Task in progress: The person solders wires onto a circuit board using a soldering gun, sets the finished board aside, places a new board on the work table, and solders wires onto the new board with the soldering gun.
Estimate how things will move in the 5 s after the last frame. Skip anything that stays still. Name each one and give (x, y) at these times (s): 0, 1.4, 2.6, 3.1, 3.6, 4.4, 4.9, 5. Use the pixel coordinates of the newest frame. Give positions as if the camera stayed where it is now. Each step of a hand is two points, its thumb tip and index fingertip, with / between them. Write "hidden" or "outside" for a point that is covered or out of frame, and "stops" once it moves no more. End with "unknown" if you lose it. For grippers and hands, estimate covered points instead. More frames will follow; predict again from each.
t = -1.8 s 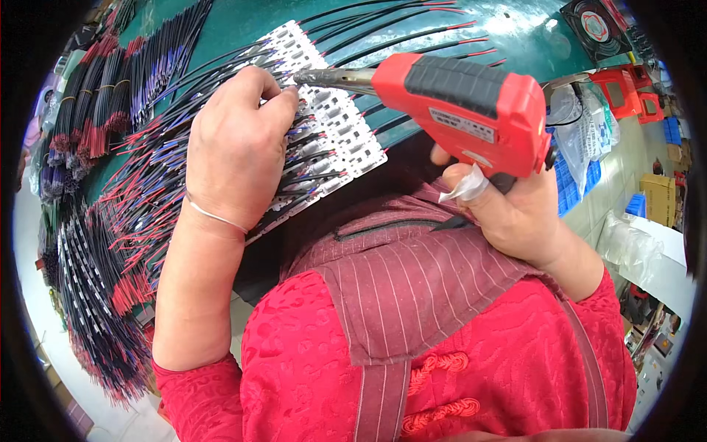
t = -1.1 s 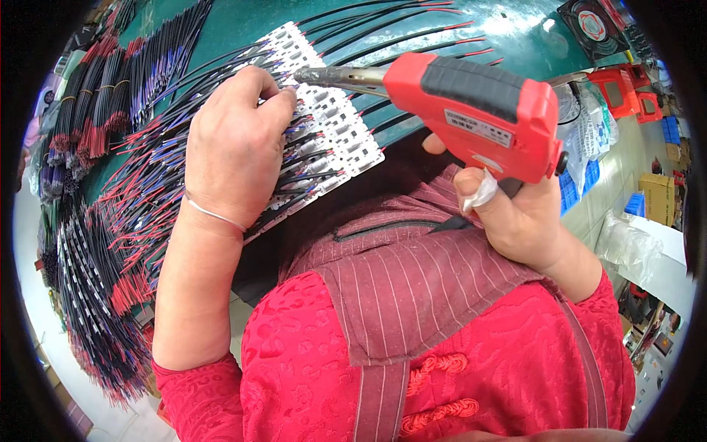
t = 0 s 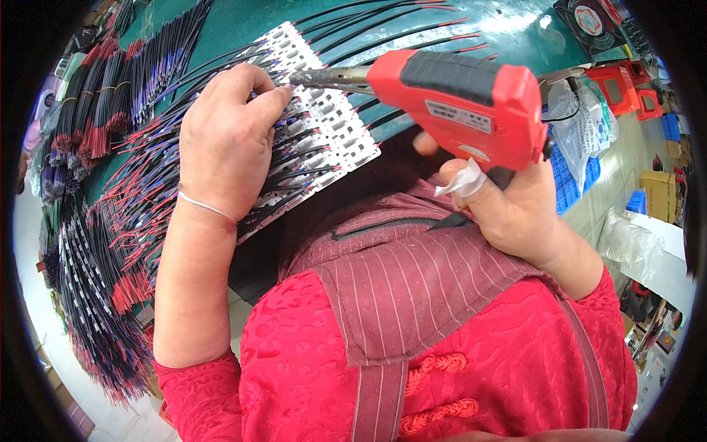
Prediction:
red soldering gun: (460, 105) hidden (467, 128) (460, 131) (485, 118) (467, 125) (494, 120) (488, 123)
handful of black wires with red and blue ends: (170, 161) (153, 186) (176, 175) stops
left hand: (257, 117)/(285, 92) (245, 130)/(280, 98) (264, 130)/(291, 105) (275, 124)/(290, 110) (261, 128)/(291, 103) (266, 133)/(293, 103) stops
right hand: (447, 173)/(439, 137) (665, 108)/(626, 63) (455, 191)/(451, 153) (452, 196)/(438, 148) (469, 187)/(460, 141) (450, 188)/(448, 152) (472, 189)/(465, 140) (472, 190)/(465, 142)

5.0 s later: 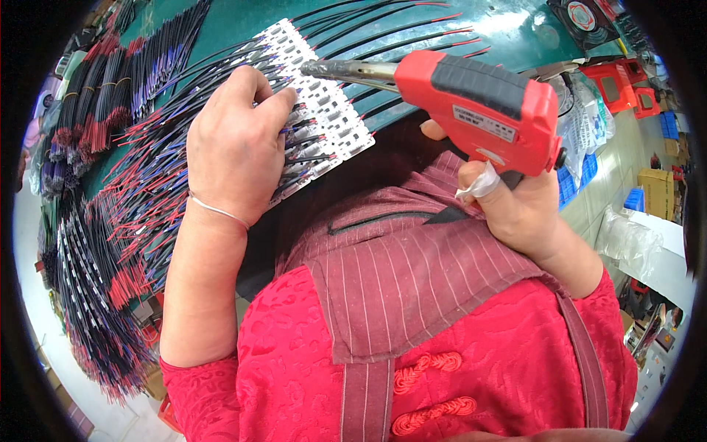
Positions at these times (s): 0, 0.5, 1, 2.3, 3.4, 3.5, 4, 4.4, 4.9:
red soldering gun: (478, 107) (470, 109) (456, 109) (459, 114) (453, 122) (451, 123) (495, 107) (485, 114) (470, 116)
left hand: (261, 124)/(291, 94) (255, 121)/(288, 91) (255, 120)/(288, 95) (270, 118)/(291, 97) (269, 123)/(290, 97) (272, 120)/(289, 96) (274, 115)/(292, 95) (271, 120)/(292, 93) (260, 120)/(289, 95)
right hand: (464, 173)/(456, 126) (459, 175)/(449, 133) (449, 175)/(437, 131) (446, 174)/(445, 141) (441, 180)/(441, 149) (438, 181)/(442, 151) (469, 169)/(461, 124) (472, 174)/(461, 127) (455, 174)/(448, 140)

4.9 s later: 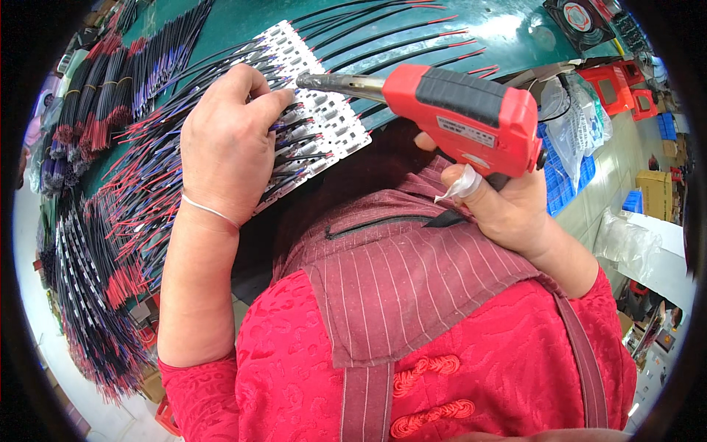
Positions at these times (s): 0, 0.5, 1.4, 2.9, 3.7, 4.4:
red soldering gun: (464, 115) (457, 117) (476, 114) (474, 132) (465, 132) (478, 133)
handful of black wires with red and blue ends: (171, 159) (172, 158) (159, 158) (183, 175) stops
left hand: (257, 121)/(286, 96) (263, 114)/(287, 95) (261, 121)/(274, 98) (272, 132)/(299, 107) stops
right hand: (449, 172)/(443, 139) (442, 173)/(443, 143) (460, 171)/(453, 129) (460, 191)/(457, 151) (450, 189)/(447, 151) (464, 191)/(457, 154)

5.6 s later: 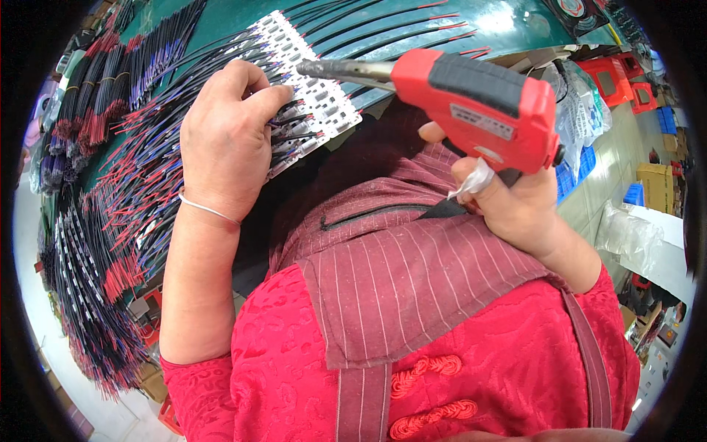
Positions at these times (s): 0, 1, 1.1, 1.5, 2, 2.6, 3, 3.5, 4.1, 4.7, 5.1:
red soldering gun: (476, 106) (491, 112) (495, 112) (495, 119) (482, 124) (471, 125) (469, 125) (486, 124) (482, 123) (488, 123) (475, 124)
handful of black wires with red and blue ends: (172, 154) (157, 174) (164, 174) (173, 167) (184, 170) (189, 169) (189, 168) (189, 169) (172, 156) stops
left hand: (257, 111)/(285, 90) (246, 122)/(280, 62) (242, 126)/(280, 60) (265, 133)/(295, 96) (274, 133)/(295, 106) (285, 125)/(297, 108) (285, 124)/(296, 109) (284, 126)/(298, 111) (264, 127)/(292, 105) (271, 125)/(292, 109) (271, 122)/(293, 108)
right hand: (453, 171)/(446, 129) (474, 173)/(464, 131) (476, 175)/(465, 133) (479, 181)/(468, 133) (468, 189)/(458, 147) (461, 182)/(455, 151) (456, 183)/(452, 150) (470, 186)/(460, 138) (467, 187)/(458, 149) (474, 185)/(466, 145) (464, 187)/(455, 161)

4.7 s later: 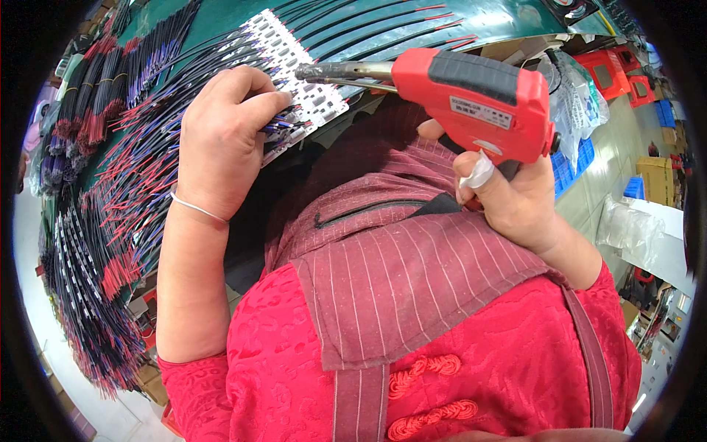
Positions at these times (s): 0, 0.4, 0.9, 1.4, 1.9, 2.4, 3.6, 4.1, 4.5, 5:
red soldering gun: (474, 101) (462, 104) (479, 99) (456, 103) (455, 106) (498, 104) (497, 136) (490, 133) (482, 138) (478, 141)
handful of black wires with red and blue ends: (170, 147) (171, 147) (171, 145) (168, 143) (174, 142) (176, 137) (185, 159) (191, 159) stops
left hand: (262, 115)/(282, 99) (262, 112)/(283, 98) (264, 115)/(284, 98) (262, 115)/(287, 96) (265, 118)/(290, 92) (269, 118)/(296, 92) (277, 127)/(303, 100) (292, 123)/(309, 108) (295, 123)/(307, 109) (300, 125)/(307, 112)
right hand: (463, 163)/(453, 124) (453, 167)/(443, 142) (464, 164)/(452, 124) (447, 166)/(443, 147) (444, 170)/(440, 149) (483, 166)/(472, 126) (475, 198)/(471, 159) (473, 194)/(469, 153) (459, 196)/(461, 161) (463, 198)/(457, 161)

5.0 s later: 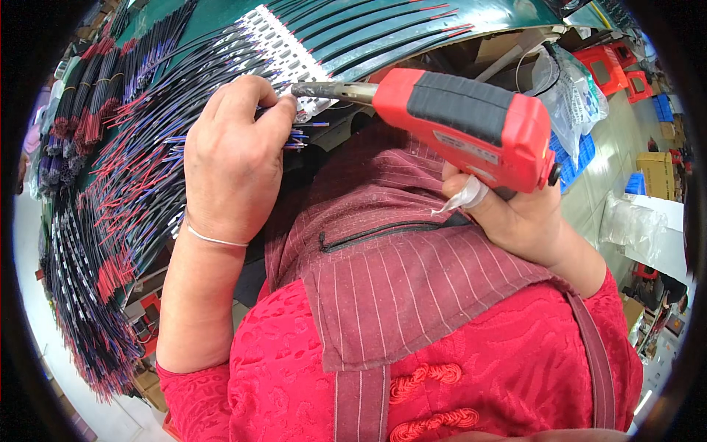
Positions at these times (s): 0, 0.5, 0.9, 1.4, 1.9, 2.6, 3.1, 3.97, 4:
red soldering gun: (466, 125) (486, 121) (480, 123) (472, 127) (489, 124) (507, 126) (510, 143) (495, 149) (495, 150)
left hand: (281, 118)/(288, 105) (279, 118)/(289, 104) (265, 122)/(285, 102) (267, 123)/(288, 104) (265, 127)/(288, 106) (253, 139)/(297, 66) (271, 144)/(294, 105) (274, 143)/(295, 120) (274, 143)/(295, 120)
right hand: (454, 188)/(445, 147) (461, 189)/(457, 145) (462, 191)/(455, 150) (454, 190)/(447, 145) (472, 189)/(461, 146) (491, 182)/(476, 167) (493, 198)/(479, 161) (469, 209)/(465, 170) (469, 207)/(464, 167)

